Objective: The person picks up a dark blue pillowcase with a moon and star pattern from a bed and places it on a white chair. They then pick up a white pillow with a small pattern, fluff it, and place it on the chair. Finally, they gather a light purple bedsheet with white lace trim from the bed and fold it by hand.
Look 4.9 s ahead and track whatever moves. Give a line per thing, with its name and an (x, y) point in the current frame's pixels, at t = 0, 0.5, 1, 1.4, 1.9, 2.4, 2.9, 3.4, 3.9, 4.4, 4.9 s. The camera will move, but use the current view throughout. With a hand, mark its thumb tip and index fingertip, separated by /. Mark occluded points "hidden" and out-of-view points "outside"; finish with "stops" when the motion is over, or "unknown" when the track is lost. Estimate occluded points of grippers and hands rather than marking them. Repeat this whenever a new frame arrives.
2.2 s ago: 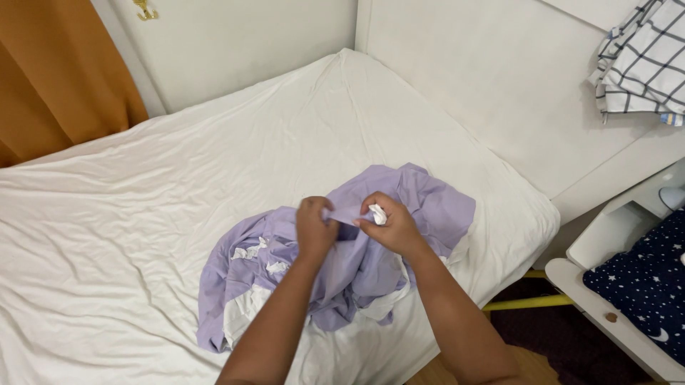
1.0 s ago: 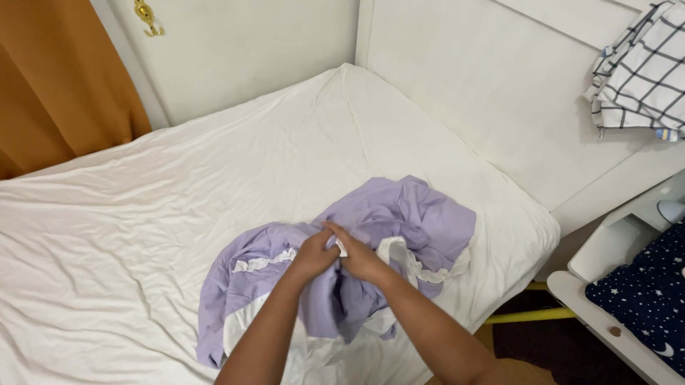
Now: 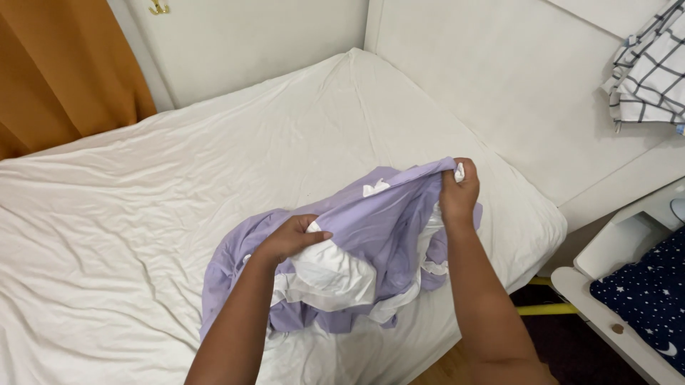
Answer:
light purple bedsheet with white lace trim: (351, 244) (342, 244) (334, 263) (348, 236) (345, 242) (341, 232) (351, 234) (343, 231) (392, 193) (339, 226) (353, 237)
left hand: (330, 238)/(332, 231) (302, 209)/(302, 208) (330, 221)/(326, 213) (320, 220)/(325, 233) (320, 170)/(333, 167) (301, 137)/(308, 130) (338, 155)/(337, 137) (262, 134)/(271, 120) (294, 138)/(302, 121) (198, 137)/(187, 117) (274, 260)/(273, 262)
right hand: (446, 164)/(448, 165) (420, 193)/(431, 193) (338, 231)/(337, 204) (328, 258)/(331, 224) (363, 252)/(373, 234) (381, 225)/(382, 205) (293, 269)/(317, 234) (376, 248)/(380, 237) (573, 69)/(580, 56) (371, 253)/(371, 243) (338, 260)/(336, 252)

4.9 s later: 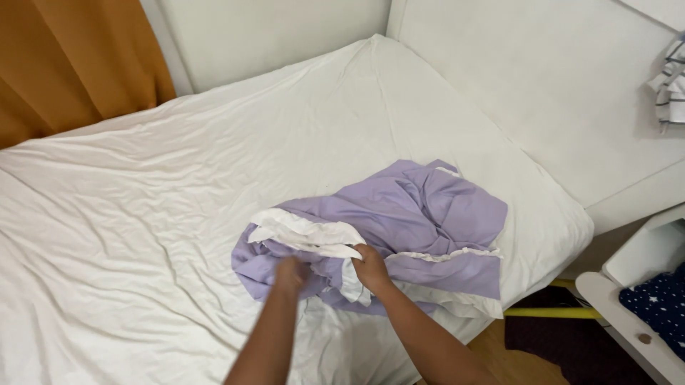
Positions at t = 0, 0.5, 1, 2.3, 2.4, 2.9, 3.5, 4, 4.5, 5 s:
light purple bedsheet with white lace trim: (369, 235) (371, 229) (373, 244) (364, 231) (362, 231) (367, 235) (361, 231) (357, 216) (359, 227) (420, 154)
left hand: (288, 253)/(287, 255) (357, 255)/(353, 244) (357, 197)/(367, 200) (313, 157)/(328, 155) (317, 157)/(331, 157) (329, 161)/(344, 161) (324, 165)/(335, 165) (318, 168)/(333, 164) (292, 157)/(304, 154) (341, 104)/(356, 96)
right hand: (354, 258)/(352, 249) (327, 256)/(329, 246) (398, 268)/(406, 242) (379, 259)/(396, 222) (371, 252)/(386, 228) (395, 217)/(406, 202) (367, 252)/(363, 243) (349, 218)/(389, 204) (389, 240)/(387, 224) (566, 5)/outside

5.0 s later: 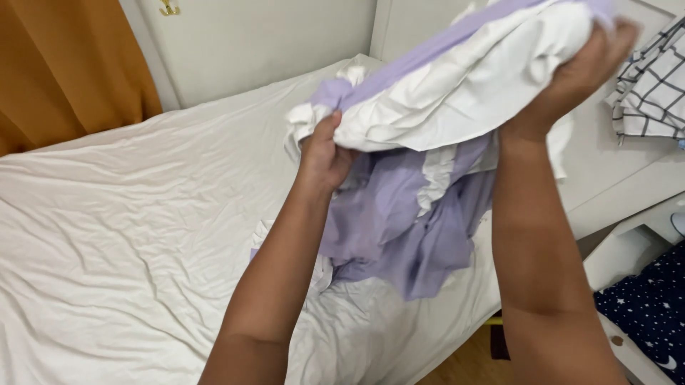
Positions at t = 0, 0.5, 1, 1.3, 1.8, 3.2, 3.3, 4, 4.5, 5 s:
light purple bedsheet with white lace trim: (412, 160) (353, 223) (329, 192) (314, 207) (332, 238) (342, 244) (342, 243) (355, 233) (340, 242) (341, 236)
left hand: (336, 114)/(350, 107) (262, 152)/(273, 147) (202, 44)/(220, 37) (106, 94)/(121, 76) (306, 280)/(277, 258) (328, 214)/(327, 198) (319, 210)/(315, 200) (321, 184)/(320, 173) (307, 180)/(309, 169) (263, 179)/(259, 165)
right hand: (541, 23)/(574, 10) (384, 238)/(377, 216) (349, 268)/(354, 257) (368, 254)/(367, 245) (380, 275)/(378, 262) (374, 274)/(373, 261) (399, 259)/(399, 256) (399, 232)/(400, 215) (352, 319)/(365, 280) (413, 259)/(421, 250)

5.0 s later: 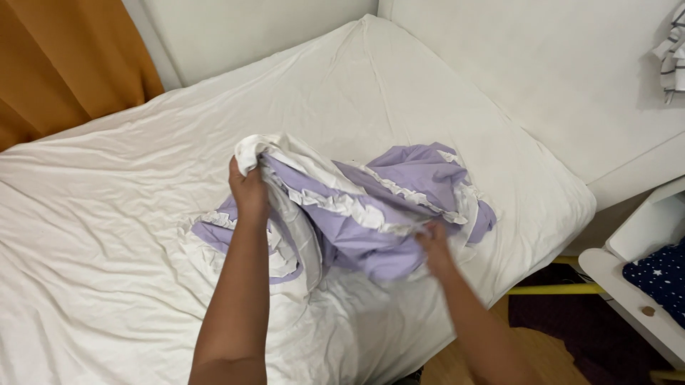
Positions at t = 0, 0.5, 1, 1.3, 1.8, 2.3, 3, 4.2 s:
light purple bedsheet with white lace trim: (340, 214) (353, 209) (346, 221) (347, 222) (345, 225) (349, 227) (378, 220) (351, 225)
left hand: (256, 159)/(251, 144) (275, 170)/(272, 157) (277, 159)/(277, 144) (277, 182)/(280, 169) (258, 200)/(259, 197) (249, 192)/(249, 174) (301, 156)/(310, 144) (321, 207)/(322, 190)
right hand: (416, 234)/(424, 226) (491, 213)/(492, 179) (383, 284)/(375, 265) (370, 242)/(368, 216) (364, 232)/(357, 214) (407, 230)/(404, 215) (552, 208)/(558, 199) (362, 278)/(372, 256)

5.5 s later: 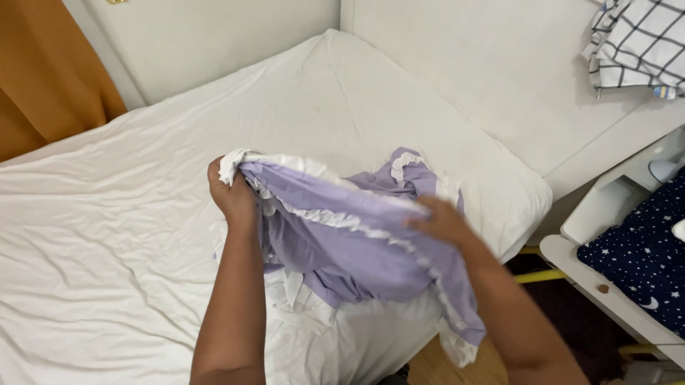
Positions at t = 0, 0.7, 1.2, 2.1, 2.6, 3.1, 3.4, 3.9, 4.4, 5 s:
light purple bedsheet with white lace trim: (348, 235) (338, 234) (353, 214) (346, 226) (355, 225) (348, 235) (353, 230) (353, 238) (354, 237) (366, 221)
left hand: (237, 169)/(234, 157) (196, 197)/(190, 186) (196, 206)/(187, 192) (241, 221)/(238, 202) (247, 227)/(239, 210) (263, 212)/(258, 203) (233, 223)/(226, 214) (227, 232)/(220, 225) (211, 237)/(199, 231) (242, 193)/(233, 187)
right hand: (405, 224)/(413, 207) (470, 247)/(463, 249) (527, 131)/(527, 126) (302, 249)/(293, 245) (315, 214)/(315, 210) (355, 241)/(358, 227) (361, 262)/(363, 247) (421, 197)/(422, 183) (433, 232)/(442, 229) (518, 163)/(518, 161)

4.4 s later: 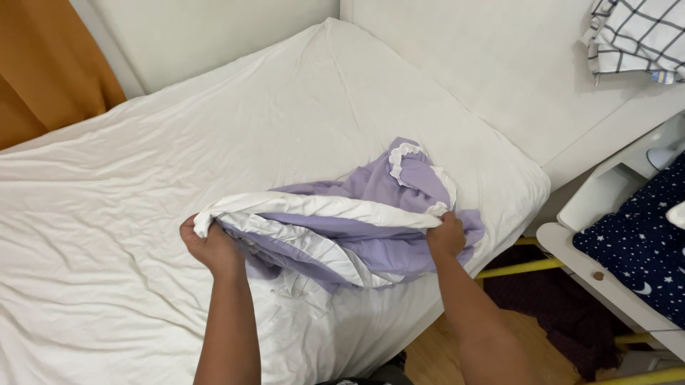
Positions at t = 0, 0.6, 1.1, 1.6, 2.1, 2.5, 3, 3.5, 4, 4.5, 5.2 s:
light purple bedsheet with white lace trim: (353, 225) (364, 207) (348, 225) (349, 224) (345, 207) (352, 230) (355, 228) (350, 225) (346, 221) (344, 197) (332, 214)
left hand: (212, 221)/(201, 214) (243, 179)/(234, 174) (224, 168)/(215, 164) (231, 161)/(219, 151) (224, 180)/(220, 168) (286, 215)/(253, 177) (346, 221)/(345, 203) (317, 208)/(316, 194) (310, 199)/(310, 186) (293, 188)/(291, 176) (310, 207)/(305, 192)
right hand: (431, 222)/(441, 219) (515, 148)/(514, 147) (399, 266)/(393, 244) (371, 261)/(390, 252) (473, 119)/(475, 110) (390, 203)/(391, 194) (381, 224)/(378, 212) (368, 261)/(379, 235) (372, 269)/(395, 234) (444, 121)/(442, 113) (344, 200)/(340, 188)

